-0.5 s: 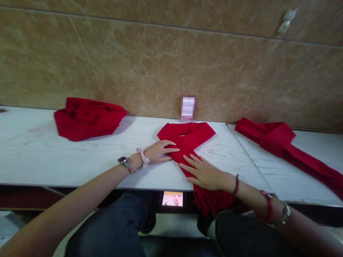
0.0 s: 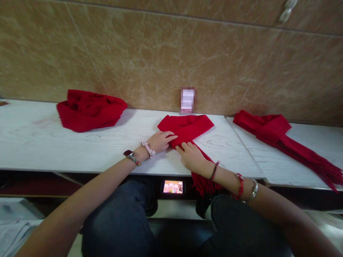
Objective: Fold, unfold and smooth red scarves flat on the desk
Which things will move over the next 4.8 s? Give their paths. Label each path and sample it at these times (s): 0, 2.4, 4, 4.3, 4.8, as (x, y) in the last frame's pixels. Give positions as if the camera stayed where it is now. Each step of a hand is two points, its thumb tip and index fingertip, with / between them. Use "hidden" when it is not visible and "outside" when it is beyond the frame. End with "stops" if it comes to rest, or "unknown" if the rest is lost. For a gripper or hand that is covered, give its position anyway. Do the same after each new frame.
red fringed scarf: (186, 139) (188, 142) (266, 131) (270, 125) (270, 126)
right hand: (181, 155)/(176, 149) (205, 122)/(207, 125) (281, 116)/(282, 117) (287, 112)/(285, 111) (284, 114)/(283, 114)

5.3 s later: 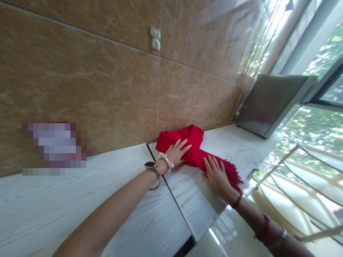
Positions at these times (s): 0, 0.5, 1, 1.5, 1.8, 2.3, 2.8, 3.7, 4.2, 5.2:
left hand: (184, 161)/(191, 146) (183, 156)/(191, 146) (183, 159)/(189, 147) (183, 159)/(190, 147) (184, 159)/(190, 148) (187, 164)/(197, 150) (119, 179)/(131, 159) unknown
right hand: (206, 173)/(203, 159) (217, 156)/(209, 150) (224, 161)/(216, 156) (232, 165)/(221, 160) (215, 157)/(211, 149) (210, 160)/(207, 152) (165, 161)/(162, 155) unknown

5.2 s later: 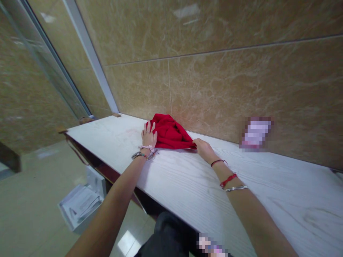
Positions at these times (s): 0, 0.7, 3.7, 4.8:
red fringed scarf: (173, 136) (209, 148) (245, 172) hidden
red fringed scarf: (158, 128) (156, 132) (158, 131) (161, 138)
left hand: (156, 132)/(154, 123) (139, 135)/(134, 128) (152, 129)/(151, 122) (152, 135)/(147, 124)
right hand: (197, 145)/(192, 145) (269, 167)/(259, 164) (315, 190)/(302, 167) unknown

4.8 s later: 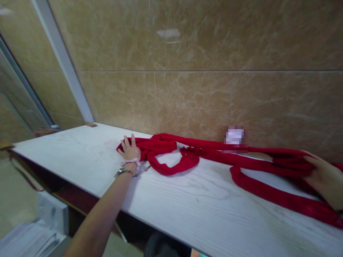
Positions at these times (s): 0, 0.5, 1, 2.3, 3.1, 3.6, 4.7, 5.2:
red fringed scarf: hidden (251, 170) (251, 170) (251, 170) (240, 163) (242, 170) (237, 168) (238, 164)
red fringed scarf: (147, 148) (149, 149) (150, 149) (150, 139) (146, 138) stops
left hand: (136, 146)/(131, 135) (175, 167)/(176, 148) (160, 164)/(163, 143) (152, 148)/(152, 135) (203, 167)/(204, 157) (219, 165)/(217, 161) (220, 168)/(219, 160) (207, 146)/(207, 143)

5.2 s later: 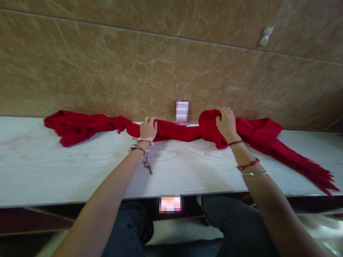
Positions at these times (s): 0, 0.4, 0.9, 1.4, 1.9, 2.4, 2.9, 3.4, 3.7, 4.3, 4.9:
red fringed scarf: (189, 133) (185, 133) (182, 133) (182, 135) (182, 137) (181, 139) (180, 139) (180, 139) (180, 143) stops
left hand: (158, 123)/(158, 120) (168, 141)/(170, 132) (163, 132)/(166, 131) (173, 146)/(175, 138) (164, 134)/(165, 134) (164, 139)/(167, 139) (170, 135)/(172, 135) (166, 138)/(171, 137) (168, 136)/(170, 137) (167, 143)/(171, 142) (165, 142)/(167, 142)
right hand: (217, 119)/(213, 113) (189, 144)/(187, 138) (201, 130)/(199, 132) (186, 143)/(186, 141) (192, 137)/(189, 135) (188, 144)/(183, 143) (184, 141)/(181, 134) (190, 143)/(189, 136) (189, 144)/(188, 140) (192, 143)/(187, 142) (196, 143)/(192, 141)

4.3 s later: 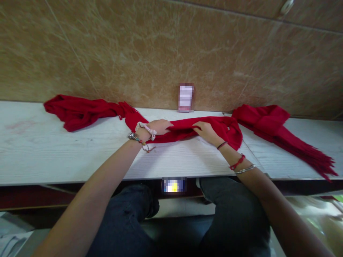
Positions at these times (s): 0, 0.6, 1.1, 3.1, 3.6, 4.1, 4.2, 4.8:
left hand: (170, 130)/(173, 128) (167, 129)/(170, 129) (165, 129)/(168, 130) stops

